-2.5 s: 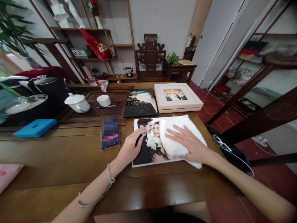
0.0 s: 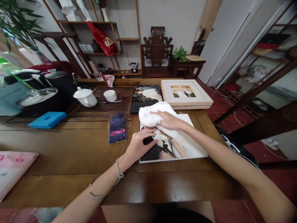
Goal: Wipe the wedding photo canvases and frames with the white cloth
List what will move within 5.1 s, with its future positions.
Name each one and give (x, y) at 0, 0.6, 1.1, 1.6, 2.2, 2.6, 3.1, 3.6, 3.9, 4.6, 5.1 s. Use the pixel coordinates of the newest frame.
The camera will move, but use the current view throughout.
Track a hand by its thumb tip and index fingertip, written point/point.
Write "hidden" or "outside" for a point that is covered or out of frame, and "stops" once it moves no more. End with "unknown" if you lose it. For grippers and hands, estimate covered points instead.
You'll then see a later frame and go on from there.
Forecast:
white folded cloth: (159, 119) (183, 148) (176, 131) (181, 127) (175, 144) (196, 133) (169, 123) (199, 148) (191, 133) (190, 146) (179, 140)
left hand: (158, 140)/(158, 136) (150, 133)/(152, 124) stops
right hand: (158, 121)/(148, 113) (196, 170)/(167, 151) (175, 152)/(159, 133) (180, 143)/(164, 126) (179, 164)/(159, 143) (198, 151)/(180, 132) (173, 141)/(157, 125) (202, 166)/(182, 146) (193, 147)/(177, 133) (194, 165)/(173, 147) (179, 161)/(160, 140)

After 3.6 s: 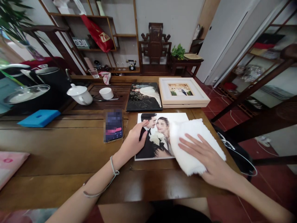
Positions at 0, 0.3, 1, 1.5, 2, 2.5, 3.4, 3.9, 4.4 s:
white folded cloth: (195, 146) (188, 131) (187, 144) (176, 138) (177, 124) (166, 154) (161, 120) (183, 131) (170, 157)
left hand: (146, 131)/(149, 122) (147, 132)/(149, 121) (146, 132)/(150, 122) (146, 132)/(150, 122) (146, 131)/(150, 122) (145, 129)/(149, 122) (143, 130)/(145, 127) (148, 132)/(150, 121) (143, 131)/(150, 122)
right hand: (198, 163)/(179, 144) (189, 145)/(174, 131) (190, 162)/(169, 145) (176, 159)/(157, 138) (171, 138)/(163, 121) (157, 172)/(149, 146) (160, 132)/(151, 124) (181, 146)/(167, 129) (164, 180)/(149, 151)

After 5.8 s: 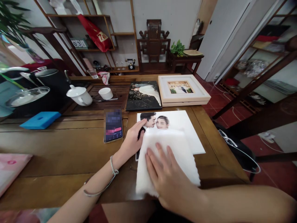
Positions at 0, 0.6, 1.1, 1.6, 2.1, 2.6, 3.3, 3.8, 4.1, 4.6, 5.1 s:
white folded cloth: (167, 161) (177, 121) (170, 127) (192, 142) (182, 118) (188, 136) (192, 153) (179, 119) (185, 153) (176, 121) (176, 138)
right hand: (155, 184)/(145, 154) (175, 139)/(161, 122) (171, 144)/(155, 127) (194, 163)/(172, 140) (184, 134)/(167, 119) (188, 152)/(173, 137) (198, 174)/(176, 151) (179, 134)/(165, 119) (194, 176)/(165, 150) (172, 137)/(159, 120) (169, 156)/(156, 133)

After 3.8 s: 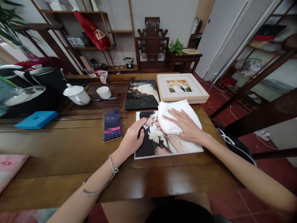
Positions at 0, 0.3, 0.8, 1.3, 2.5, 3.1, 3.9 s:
white folded cloth: (178, 118) (184, 151) (174, 119) (175, 136) (154, 117) (171, 161) (172, 156)
left hand: (142, 129)/(148, 120) (142, 129)/(148, 120) (142, 129)/(148, 120) (142, 129)/(148, 120) (152, 135)/(152, 132) (145, 129)/(148, 123) (143, 129)/(148, 123)
right hand: (178, 133)/(164, 118) (192, 173)/(164, 149) (171, 136)/(158, 118) (168, 154)/(155, 132) (150, 120)/(145, 111) (172, 188)/(151, 160) (181, 177)/(153, 154)

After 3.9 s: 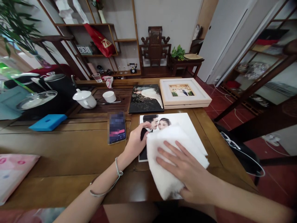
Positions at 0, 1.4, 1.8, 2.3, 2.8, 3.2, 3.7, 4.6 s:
white folded cloth: (175, 159) (179, 118) (169, 136) (188, 124) (183, 125) (193, 153) (190, 121) (157, 128)
left hand: (147, 132)/(151, 126) (147, 131)/(152, 126) (146, 131)/(151, 124) (147, 131)/(151, 124) (147, 131)/(151, 124) (147, 131)/(151, 124) (147, 131)/(151, 124) (135, 122)/(136, 116)
right hand: (185, 181)/(157, 157) (174, 131)/(165, 117) (169, 154)/(154, 136) (180, 136)/(173, 119) (177, 139)/(165, 123) (195, 175)/(170, 148) (186, 133)/(175, 118) (153, 148)/(142, 130)

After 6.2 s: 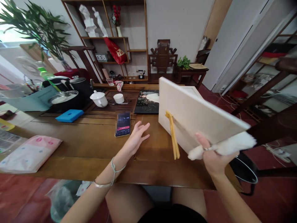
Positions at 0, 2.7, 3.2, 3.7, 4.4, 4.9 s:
white folded cloth: (225, 146) (196, 130) (189, 127) (218, 117) (185, 126) (186, 128)
white wedding portrait canvas with stand: (195, 121) (165, 139) (167, 138) stops
left hand: (145, 121)/(143, 119) (150, 129)/(144, 120) (153, 134)/(146, 121) (153, 133)/(152, 123) stops
right hand: (190, 135)/(202, 125) (205, 129)/(202, 125) (199, 127)/(195, 123) (212, 125)/(216, 118) (185, 142)/(173, 126) (185, 141)/(173, 126)

